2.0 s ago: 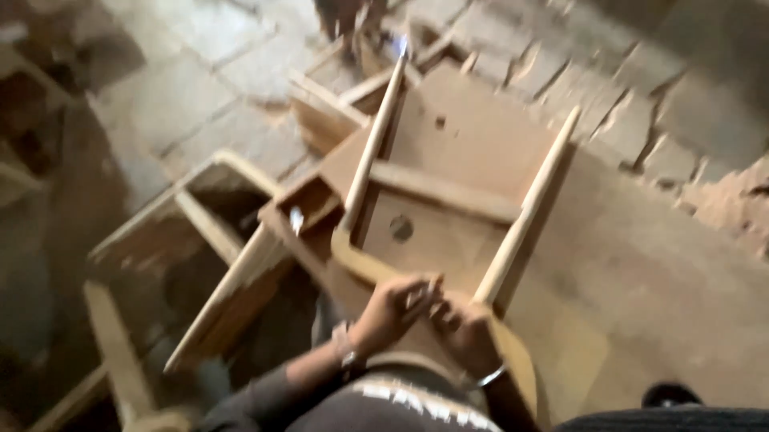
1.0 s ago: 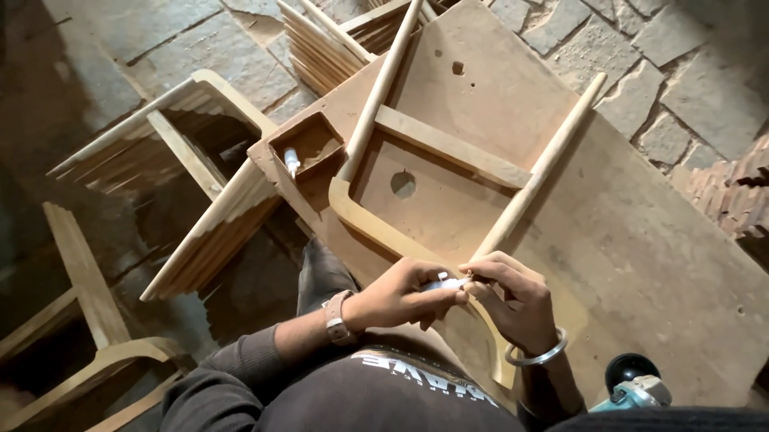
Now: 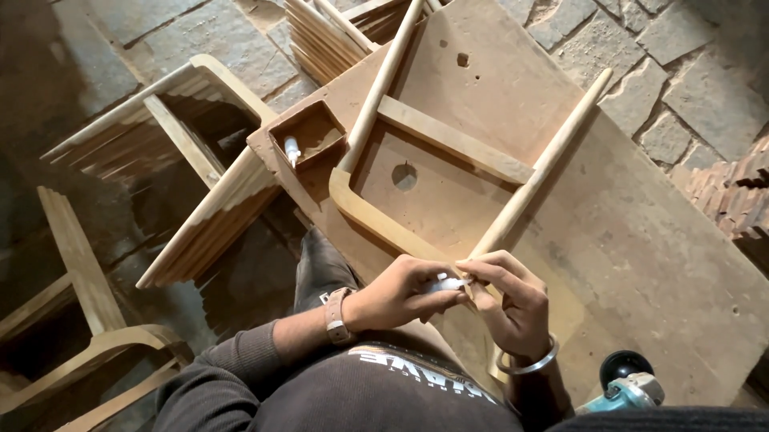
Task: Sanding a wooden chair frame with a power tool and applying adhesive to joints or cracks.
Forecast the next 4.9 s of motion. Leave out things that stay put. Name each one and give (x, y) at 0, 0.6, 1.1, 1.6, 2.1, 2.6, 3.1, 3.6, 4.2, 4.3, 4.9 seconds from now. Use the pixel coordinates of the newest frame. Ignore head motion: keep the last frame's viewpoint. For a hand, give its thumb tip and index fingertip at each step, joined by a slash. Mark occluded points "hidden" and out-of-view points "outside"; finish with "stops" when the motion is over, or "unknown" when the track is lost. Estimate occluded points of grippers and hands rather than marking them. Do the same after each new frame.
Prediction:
small white glue bottle: (445, 284) (443, 314) (449, 314) (445, 308) (445, 294) hidden hidden hidden hidden hidden (479, 259)
left hand: (458, 297)/(465, 298) (450, 327)/(452, 336) (452, 326)/(459, 327) (446, 321)/(454, 323) (446, 305)/(451, 295) (441, 276)/(441, 274) (446, 262)/(457, 245) (445, 247)/(456, 235) (450, 249)/(461, 233) (453, 248)/(465, 234) (465, 267)/(467, 249)
right hand: (479, 280)/(467, 262) (460, 323)/(469, 316) (468, 317)/(474, 314) (458, 313)/(468, 310) (458, 296)/(465, 296) (458, 275)/(462, 275) (467, 253)/(466, 267) (472, 244)/(469, 271) (482, 237)/(473, 270) (485, 237)/(476, 267) (495, 259)/(488, 268)

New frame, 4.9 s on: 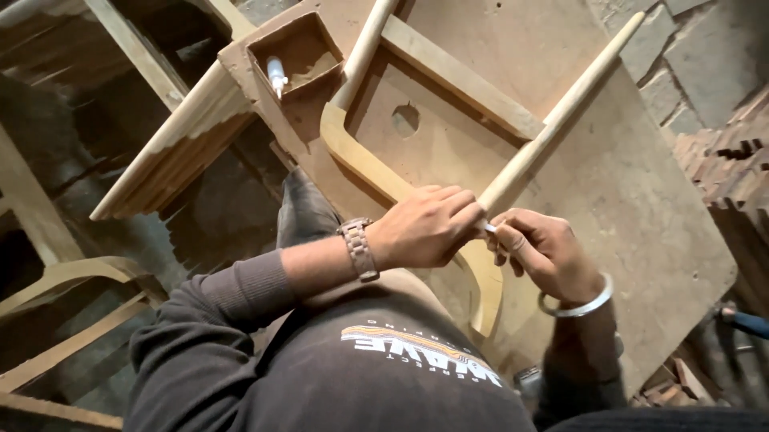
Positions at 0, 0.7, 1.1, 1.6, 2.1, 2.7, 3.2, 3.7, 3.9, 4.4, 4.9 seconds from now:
small white glue bottle: (485, 227) (507, 236) (505, 246) (507, 246) (505, 244) (478, 272) (503, 230) (499, 228) (500, 232) (507, 230) (496, 239)
left hand: (469, 234)/(474, 216) (481, 241)/(489, 223) (503, 257)/(485, 255) (498, 255)/(492, 265) (482, 244)/(499, 225) (502, 254)/(503, 283) (496, 248)/(505, 226) (498, 246)/(503, 229) (499, 239)/(500, 247) (503, 232)/(497, 245) (486, 247)/(492, 226)
right hand: (503, 229)/(491, 236) (510, 252)/(521, 243) (535, 266)/(523, 242) (537, 252)/(529, 213) (520, 256)/(523, 252) (539, 283)/(536, 256) (534, 254)/(548, 208) (509, 243)/(524, 227) (513, 243)/(526, 232) (520, 244)/(543, 217) (532, 242)/(483, 254)

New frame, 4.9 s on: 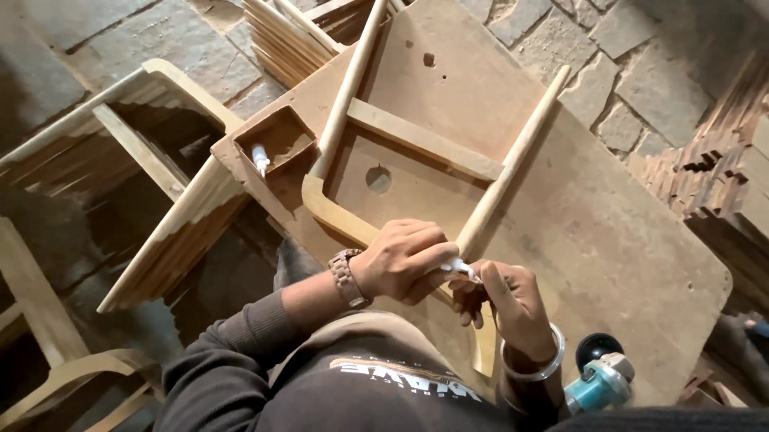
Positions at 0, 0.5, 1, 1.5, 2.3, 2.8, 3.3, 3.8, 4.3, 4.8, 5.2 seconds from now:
small white glue bottle: (458, 266) (456, 261) (454, 259) (453, 258) (453, 249) (474, 225) (494, 203) (501, 214) (507, 224) (512, 233) (501, 257)
small tan scraper piece: (480, 263) (479, 262) (470, 267) (461, 275) (475, 261) (479, 236) (506, 210) (556, 211) (594, 199) (577, 267) (554, 296)
left hand: (451, 275)/(452, 256) (455, 272)/(459, 250) (447, 258)/(458, 269) (444, 258)/(453, 273) (454, 262)/(463, 249) (467, 230)/(479, 234) (490, 214)/(497, 215) (544, 198)/(548, 206) (583, 180)/(583, 188) (518, 251)/(534, 224) (499, 269)/(518, 248)
right hand: (492, 266)/(456, 284) (478, 273)/(478, 258) (469, 262)/(477, 259) (461, 265)/(470, 267) (463, 252)/(482, 249) (475, 233)/(489, 228) (492, 225)/(505, 191) (542, 207)/(560, 197) (590, 185)/(594, 192) (569, 265)/(583, 259) (547, 291)/(557, 287)

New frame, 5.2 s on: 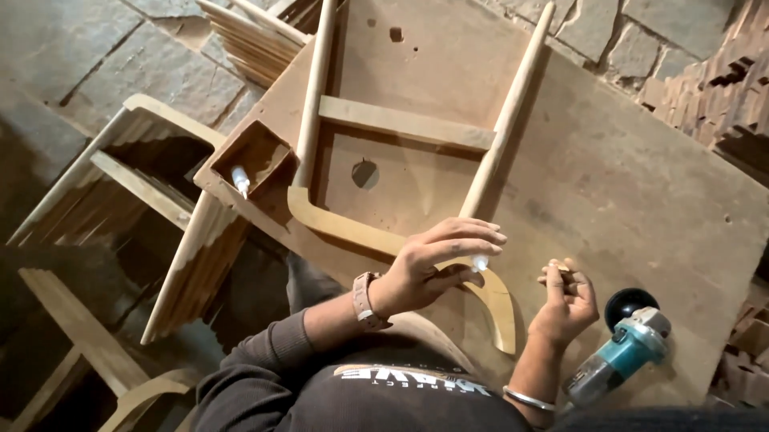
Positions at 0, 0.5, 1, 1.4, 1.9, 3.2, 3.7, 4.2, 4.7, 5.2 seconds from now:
small white glue bottle: (479, 260) (472, 265) (454, 273) (466, 280) (517, 301) (523, 289) (549, 314) (569, 347) (559, 333) (544, 307)
left hand: (480, 273)/(495, 248) (470, 286)/(485, 254) (453, 293)/(466, 259) (464, 291)/(478, 268) (413, 261)/(419, 223) (281, 156)/(280, 162) (284, 148)/(276, 147) (289, 149)/(287, 151) (265, 154)/(269, 146) (270, 151)/(271, 143)
right hand: (555, 266)/(565, 260) (560, 255)/(568, 254) (465, 264)/(471, 253) (443, 305)/(448, 278) (503, 295)/(510, 287) (512, 282)/(521, 281) (538, 308)/(551, 304) (559, 339)/(569, 337) (549, 329)/(571, 326) (531, 309)/(551, 301)

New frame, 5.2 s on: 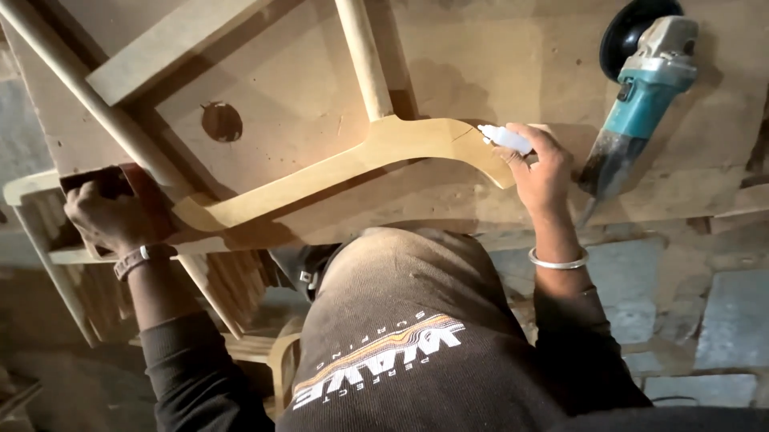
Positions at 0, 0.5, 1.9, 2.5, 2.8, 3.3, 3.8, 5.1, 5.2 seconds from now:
small white glue bottle: (507, 138) (499, 133) (467, 138) (461, 140) (466, 139) (482, 129) (470, 137) (534, 125) (537, 126)
right hand: (494, 150)/(512, 126) (493, 143)/(503, 121) (478, 141)/(468, 124) (468, 146)/(461, 130) (475, 142)/(468, 127) (490, 135)/(483, 118) (477, 141)/(472, 125) (516, 136)/(532, 119) (527, 135)/(539, 122)

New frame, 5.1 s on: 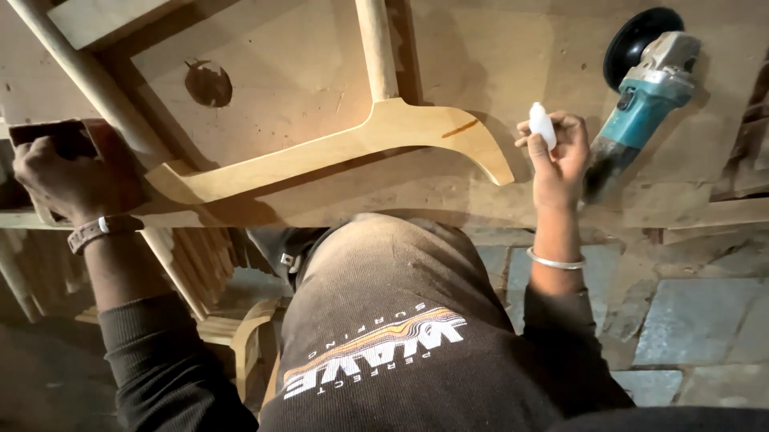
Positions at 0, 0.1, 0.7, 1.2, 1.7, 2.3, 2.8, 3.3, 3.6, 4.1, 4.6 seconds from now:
left hand: (72, 150)/(69, 138) (70, 142)/(64, 136) (77, 165)/(78, 147) (70, 156)/(66, 147) (403, 121)/(403, 115) (500, 123)/(499, 120) (490, 130)/(485, 124) (481, 134)/(481, 128) (473, 149)/(491, 121) (477, 179)/(489, 128) (479, 177)/(486, 123)

